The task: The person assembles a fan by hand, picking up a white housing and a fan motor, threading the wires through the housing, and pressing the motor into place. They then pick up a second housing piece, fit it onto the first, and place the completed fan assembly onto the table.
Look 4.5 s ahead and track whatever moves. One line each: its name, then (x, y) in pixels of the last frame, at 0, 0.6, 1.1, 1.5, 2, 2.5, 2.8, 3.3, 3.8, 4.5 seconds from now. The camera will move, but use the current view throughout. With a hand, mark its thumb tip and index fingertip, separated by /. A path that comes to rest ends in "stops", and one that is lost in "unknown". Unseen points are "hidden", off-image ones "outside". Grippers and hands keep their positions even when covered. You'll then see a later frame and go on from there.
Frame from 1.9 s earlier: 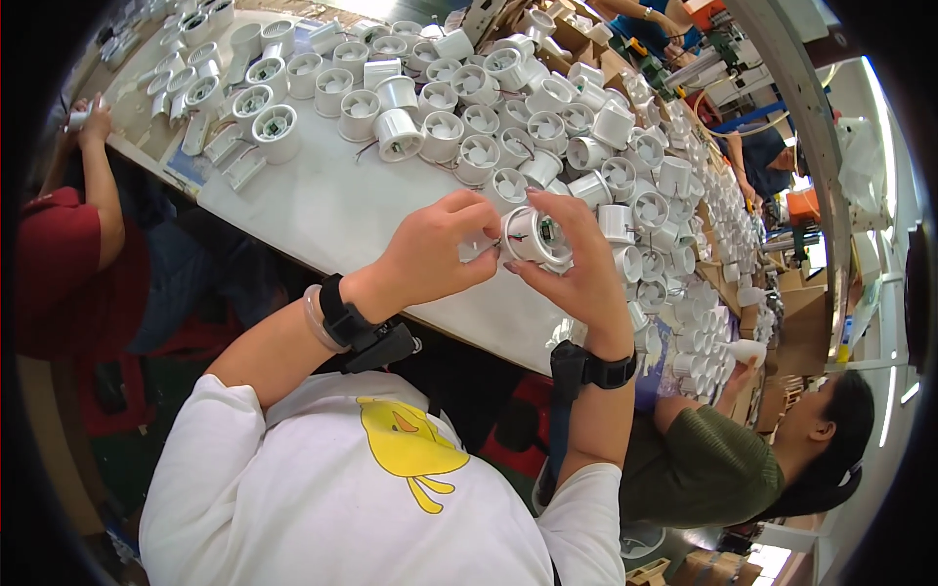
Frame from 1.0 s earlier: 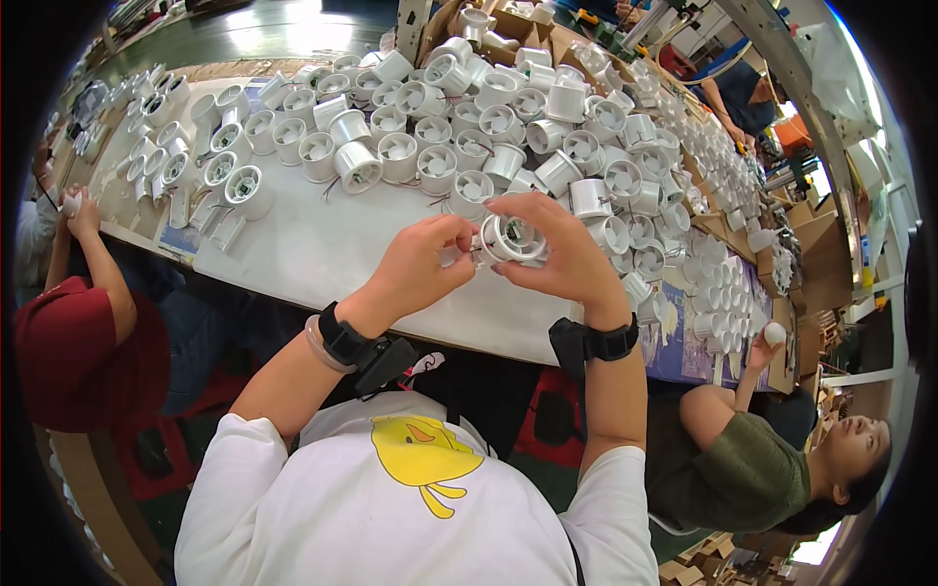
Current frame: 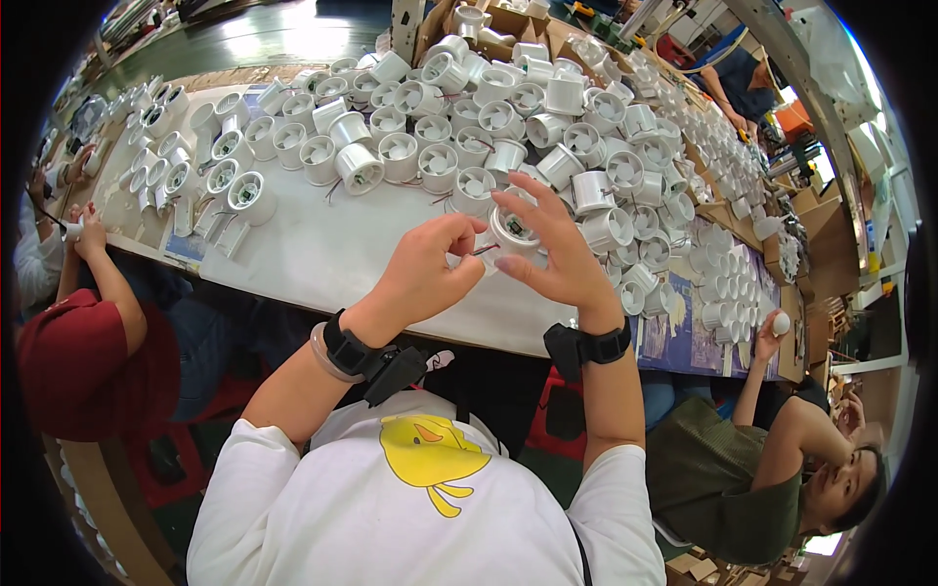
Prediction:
white plastic fan housing with handle and wires: (511, 233) (496, 253) (483, 265) (473, 253) (464, 248) (463, 230) (469, 245) (476, 250) (468, 260) (462, 275)
left hand: (465, 258)/(462, 252) (482, 206)/(498, 197) (473, 206)/(487, 198) (464, 201)/(486, 192) (464, 196)/(489, 198) (470, 199)/(461, 179) (464, 195)/(468, 193) (488, 299)/(493, 199) (476, 288)/(488, 222) (475, 300)/(485, 236)
right hand: (513, 241)/(501, 193) (514, 256)/(489, 195) (492, 222)/(466, 203) (493, 265)/(482, 247) (492, 264)/(486, 255) (484, 260)/(486, 254) (491, 244)/(489, 244) (514, 249)/(510, 247) (516, 246)/(514, 236) (499, 249)/(506, 246)

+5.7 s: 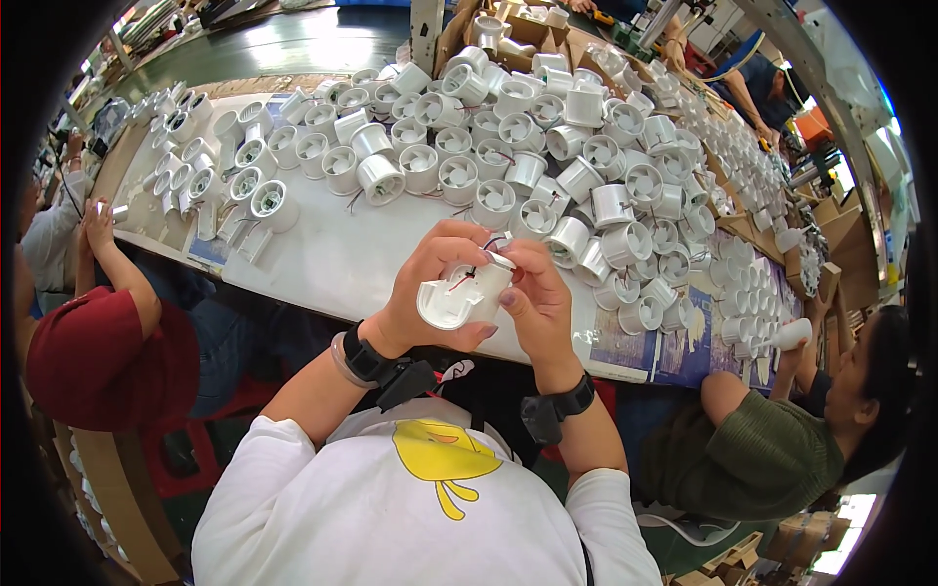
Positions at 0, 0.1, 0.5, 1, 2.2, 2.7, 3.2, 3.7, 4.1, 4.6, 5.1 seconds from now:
left hand: (493, 337)/(479, 256) (496, 332)/(487, 263) (499, 322)/(495, 272) (503, 327)/(494, 260) (492, 328)/(485, 257) (493, 320)/(478, 248) (499, 316)/(467, 202) (506, 317)/(468, 211) (514, 310)/(478, 215) (518, 329)/(486, 256) (508, 321)/(481, 242)
right hand: (496, 299)/(501, 256) (497, 298)/(503, 255) (513, 296)/(518, 266) (492, 282)/(491, 274) (504, 272)/(500, 261) (490, 245)/(493, 237) (497, 245)/(501, 239) (501, 234)/(491, 238) (502, 237)/(495, 241) (499, 247)/(493, 250) (498, 261)/(498, 251)

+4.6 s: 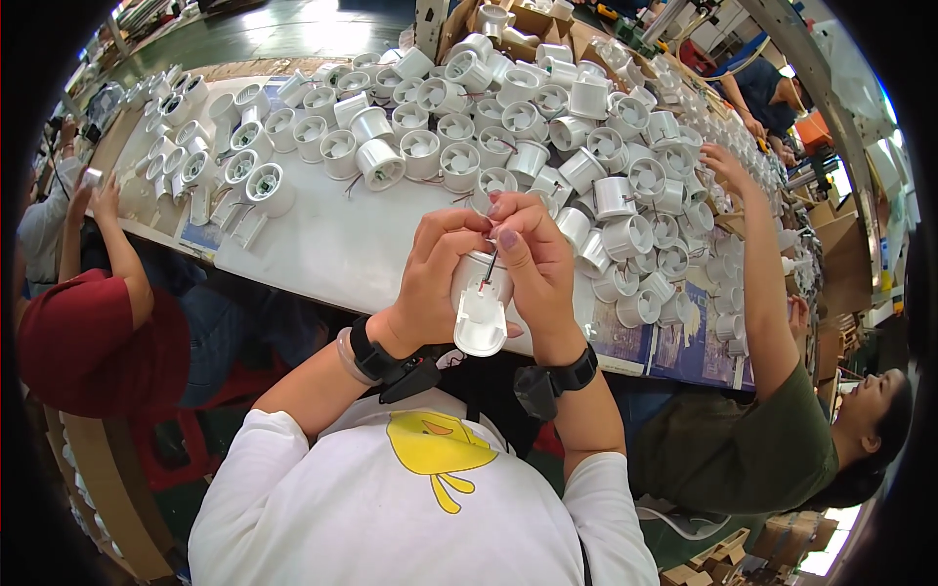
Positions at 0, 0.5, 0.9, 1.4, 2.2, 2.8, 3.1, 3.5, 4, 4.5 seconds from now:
white plastic fan housing with handle and wires: (481, 289) (474, 279) (470, 275) (480, 285) (483, 280) (470, 280) (477, 283) (468, 281) (471, 289) (471, 267)
left hand: (519, 319)/(489, 244) (509, 311)/(484, 230) (506, 305)/(486, 226) (511, 306)/(492, 234) (505, 295)/(481, 236) (500, 300)/(481, 239) (507, 304)/(484, 241) (498, 301)/(474, 242) (500, 312)/(480, 249) (510, 293)/(478, 224)
right hand: (503, 235)/(496, 238) (502, 249)/(502, 240) (491, 267)/(486, 242) (500, 251)/(497, 243) (501, 234)/(497, 230) (497, 263)/(496, 241) (501, 264)/(504, 261) (490, 250)/(489, 245) (492, 254)/(488, 251) (502, 256)/(496, 233)

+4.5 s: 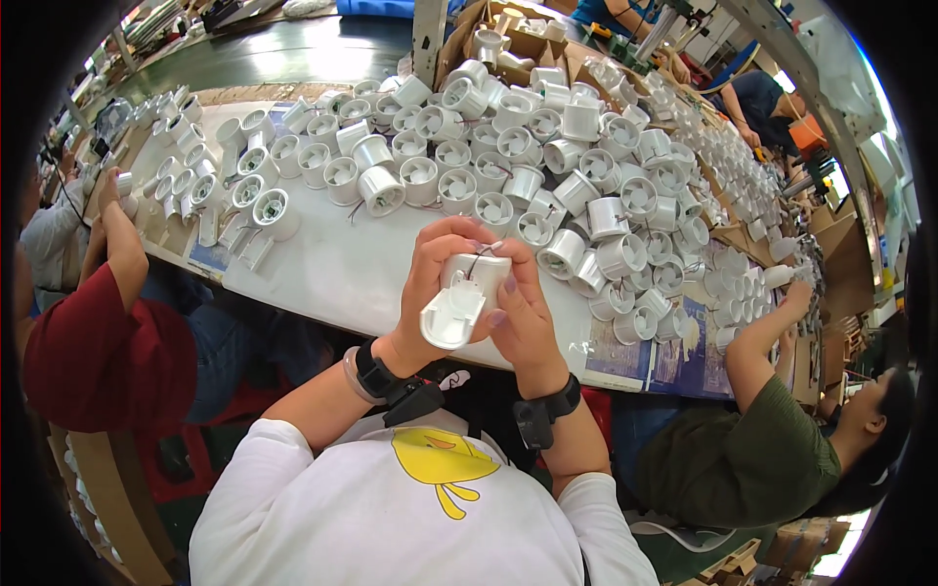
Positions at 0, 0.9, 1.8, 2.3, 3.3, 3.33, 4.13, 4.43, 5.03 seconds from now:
white plastic fan housing with handle and wires: (467, 289) (473, 271) (496, 276) (495, 251) (505, 273) (505, 274) (494, 256) (498, 261) (518, 249)
left hand: (506, 313)/(474, 247) (481, 269)/(476, 218) (480, 252)/(489, 232) (468, 222)/(474, 213) (501, 294)/(508, 233) (501, 294)/(509, 235) (471, 246)/(479, 212) (479, 241)/(489, 215) (491, 249)/(479, 184)
right hand: (498, 277)/(491, 255) (523, 262)/(510, 244) (532, 244)/(509, 251) (519, 269)/(515, 201) (505, 310)/(527, 239) (505, 309)/(527, 240) (510, 254)/(515, 207) (515, 252)/(516, 214) (561, 228)/(540, 186)

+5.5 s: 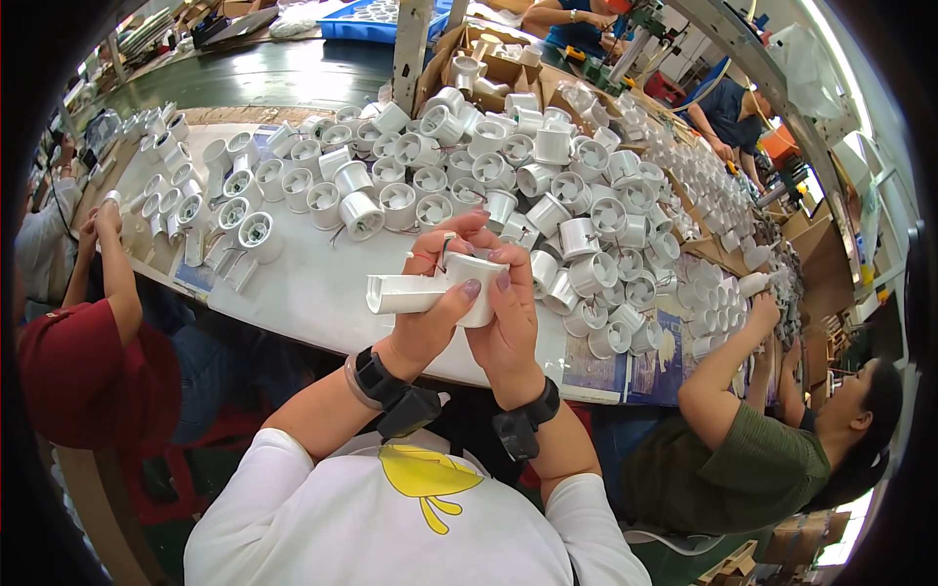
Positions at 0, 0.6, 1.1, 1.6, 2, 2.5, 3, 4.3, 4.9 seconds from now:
white plastic fan housing with handle and wires: (463, 290) (451, 280) (463, 281) (469, 272) (511, 287) (492, 290) (485, 307) (503, 318) (479, 335)
left hand: (468, 289)/(460, 246) (426, 262)/(451, 240) (492, 299)/(485, 240) (499, 316)/(469, 228) (501, 322)/(479, 241) (489, 316)/(472, 257) (454, 291)/(466, 267) (501, 329)/(496, 274) (453, 317)/(484, 290)
right hand: (500, 276)/(491, 255) (499, 272)/(481, 256) (513, 260)/(478, 237) (515, 283)/(493, 225) (551, 279)/(516, 234) (527, 276)/(507, 244) (516, 292)/(506, 272) (556, 300)/(519, 278) (507, 325)/(483, 291)

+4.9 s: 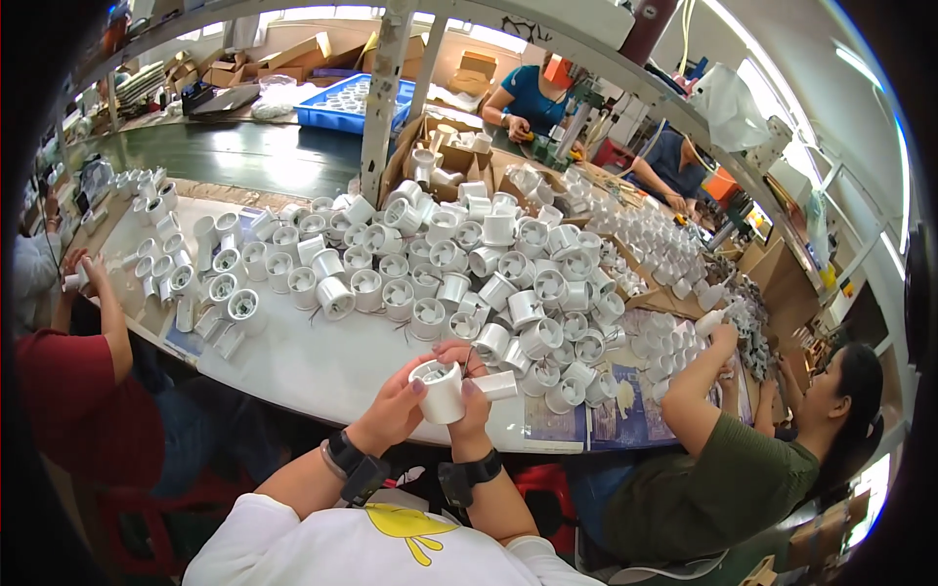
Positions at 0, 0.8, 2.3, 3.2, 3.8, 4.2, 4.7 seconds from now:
white plastic fan housing with handle and wires: (441, 391) (436, 399) (437, 352) (423, 390) (414, 380) stops
left hand: (417, 375)/(444, 354) (405, 365)/(454, 370) (409, 354)/(422, 314) (416, 382)/(422, 367) (409, 375)/(412, 360) (411, 378)/(410, 362) (413, 384)/(412, 366)
right hand: (464, 380)/(442, 353) (421, 416)/(441, 362) (417, 365)/(451, 320) (416, 401)/(433, 365) (411, 400)/(419, 359) (413, 405)/(422, 358) (414, 411)/(422, 364)

